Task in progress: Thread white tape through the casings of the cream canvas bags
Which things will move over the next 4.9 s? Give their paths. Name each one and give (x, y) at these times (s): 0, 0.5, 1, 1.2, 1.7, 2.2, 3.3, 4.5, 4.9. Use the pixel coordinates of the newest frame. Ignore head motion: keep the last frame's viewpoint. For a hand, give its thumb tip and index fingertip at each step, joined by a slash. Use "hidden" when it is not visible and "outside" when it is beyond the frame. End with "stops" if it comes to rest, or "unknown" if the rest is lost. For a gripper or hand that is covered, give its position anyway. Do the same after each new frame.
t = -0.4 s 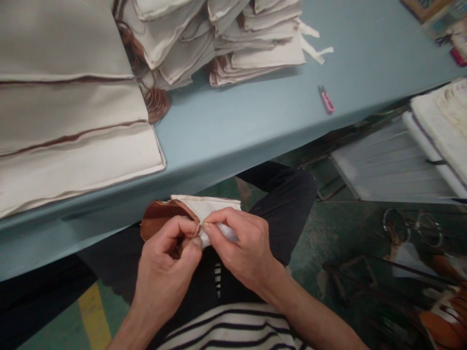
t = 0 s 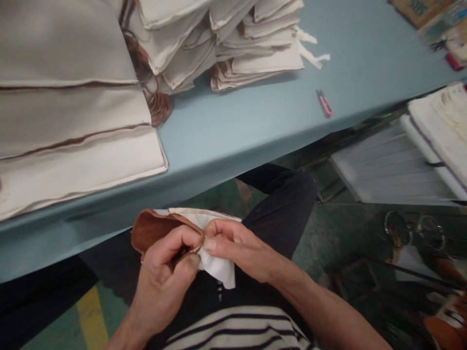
cream canvas bag with brown lining: (187, 229) (190, 220) (191, 219) (191, 218) (187, 219) (197, 210) (199, 255) (199, 248) (202, 245)
white tape strip: (219, 264) (212, 238) (210, 234) (209, 237) (209, 238) (228, 252) (217, 263) (209, 268) (212, 262)
left hand: (196, 249)/(197, 260) (196, 243)/(196, 248) (200, 235)/(197, 245) (197, 232)/(196, 247) (197, 233)/(191, 251) (198, 214)/(184, 239) (213, 234)/(193, 268) (202, 226)/(186, 236) (200, 220)/(186, 237)
right hand: (190, 246)/(211, 248) (201, 242)/(213, 240) (200, 241)/(208, 240) (198, 243)/(204, 239) (205, 243)/(204, 240) (243, 259)/(246, 276) outside/(131, 181) (181, 226)/(194, 216) (188, 229)/(198, 211)

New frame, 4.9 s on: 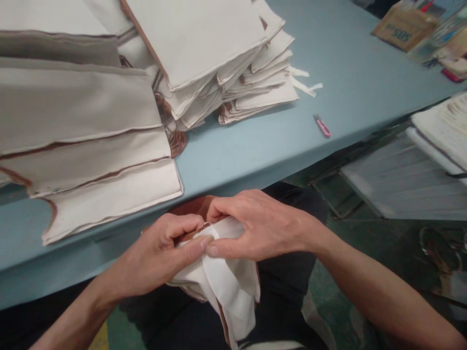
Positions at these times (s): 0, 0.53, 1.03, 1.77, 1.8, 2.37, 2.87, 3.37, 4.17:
cream canvas bag with brown lining: (215, 264) (216, 262) (218, 261) (221, 268) (222, 269) (220, 269) (222, 269) (225, 268) (230, 265)
white tape strip: (225, 281) (223, 280) (222, 279) (220, 293) (221, 293) (220, 291) (222, 289) (226, 296) (226, 302)
left hand: (213, 240)/(201, 257) (203, 232)/(194, 251) (195, 232)/(203, 239) (178, 243)/(205, 237) (179, 242)/(206, 237) (191, 245)/(191, 256) (200, 230)/(195, 250) (219, 243)/(188, 262) (221, 245)/(176, 268)
right hand: (203, 249)/(211, 232) (211, 236)/(221, 236) (211, 231)/(211, 239) (208, 244)/(213, 245) (209, 244)/(213, 245) (221, 241)/(214, 247) (220, 239)/(216, 244) (220, 244)/(219, 251) (210, 245)/(223, 242)

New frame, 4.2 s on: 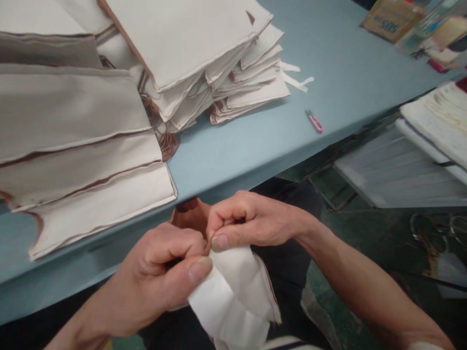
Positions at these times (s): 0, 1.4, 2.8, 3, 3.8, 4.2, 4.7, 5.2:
cream canvas bag with brown lining: (226, 272) (207, 254) (212, 249) (216, 254) (209, 247) (212, 230) (209, 224) (210, 217)
white tape strip: (223, 311) (216, 242) (228, 243) (237, 243) (235, 238) (237, 240) (227, 249) (217, 241)
left hand: (216, 252)/(171, 279) (210, 221)/(194, 254) (217, 225)/(197, 250) (229, 224)/(210, 248) (223, 220)/(205, 247) (222, 227)/(209, 256) (221, 230)/(214, 262) (211, 224)/(204, 250)
right hand: (204, 254)/(219, 248) (209, 240)/(229, 248) (222, 247)/(242, 266) (203, 227)/(229, 251) (227, 207)/(229, 261) (212, 240)/(229, 265) (221, 236)/(226, 267) (219, 238)/(229, 262)

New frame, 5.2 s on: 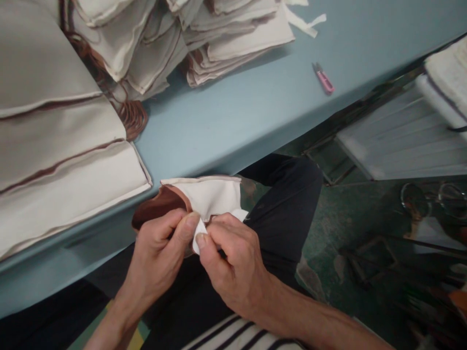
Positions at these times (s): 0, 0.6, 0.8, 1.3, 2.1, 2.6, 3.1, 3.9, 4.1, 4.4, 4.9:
cream canvas bag with brown lining: (191, 209) (187, 216) (185, 216) (184, 219) (181, 224) (171, 249) (181, 226) (196, 267) (199, 263) (205, 263) (202, 268)
white tape strip: (201, 236) (203, 233) (204, 235) (208, 240) (210, 247) (215, 265) (217, 244) (211, 285) (213, 285) (210, 281) (208, 296)
left hand: (193, 216)/(186, 247) (200, 212)/(192, 247) (194, 213)/(197, 251) (202, 224)/(195, 262) (200, 239)/(180, 270) (209, 250)/(192, 284) (202, 230)/(191, 257) (195, 263)/(186, 290) (198, 256)/(180, 290) (193, 254)/(172, 287) (193, 270)/(170, 296)
right hand: (203, 232)/(215, 259) (209, 233)/(227, 254) (204, 235)/(222, 259) (198, 237)/(217, 255) (195, 244)/(218, 263) (197, 245)/(209, 289) (195, 230)/(213, 249) (139, 246)/(175, 249) (162, 239)/(208, 246) (174, 251)/(223, 249) (186, 262)/(220, 266)

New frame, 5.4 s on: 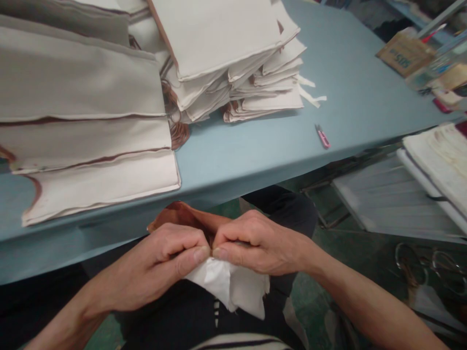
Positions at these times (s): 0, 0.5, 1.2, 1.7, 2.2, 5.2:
cream canvas bag with brown lining: (217, 262) (225, 265) (236, 250) (243, 246) (245, 248) (288, 278)
white tape strip: (215, 279) (222, 284) (250, 262) (249, 259) (239, 255) (327, 297)
left hand: (209, 246)/(181, 272) (231, 239)/(195, 252) (202, 215)/(209, 260) (214, 223)/(205, 240) (238, 222)/(223, 236) (233, 203)/(255, 225)
right hand: (211, 254)/(227, 265) (214, 258)/(238, 270) (263, 212)/(276, 231) (259, 215)/(271, 233) (238, 213)/(252, 228) unknown

